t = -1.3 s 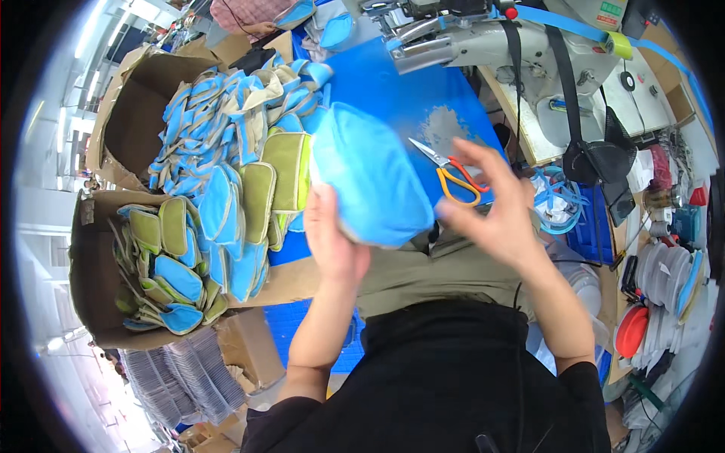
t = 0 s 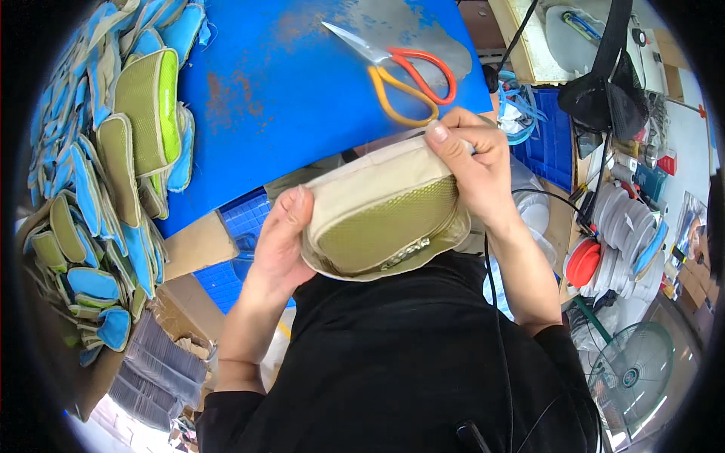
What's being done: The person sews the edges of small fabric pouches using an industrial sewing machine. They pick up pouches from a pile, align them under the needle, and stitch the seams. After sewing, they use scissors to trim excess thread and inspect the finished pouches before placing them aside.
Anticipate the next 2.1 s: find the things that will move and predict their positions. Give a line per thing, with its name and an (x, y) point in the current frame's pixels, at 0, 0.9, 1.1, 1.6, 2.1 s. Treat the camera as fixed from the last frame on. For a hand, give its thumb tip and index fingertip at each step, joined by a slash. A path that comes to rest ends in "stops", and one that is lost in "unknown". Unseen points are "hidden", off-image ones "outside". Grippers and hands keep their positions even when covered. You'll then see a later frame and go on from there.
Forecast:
blue and olive mesh fabric pouch: (385, 208) (390, 210) (388, 211) (397, 192) (408, 191)
left hand: (295, 191)/(348, 185) (382, 186)/(386, 186) (385, 189)/(392, 189) (341, 156)/(355, 171) (366, 145)/(387, 165)
right hand: (425, 135)/(423, 150) (396, 145)/(418, 164) (400, 141)/(414, 163) (469, 112)/(449, 134) (469, 112)/(442, 128)

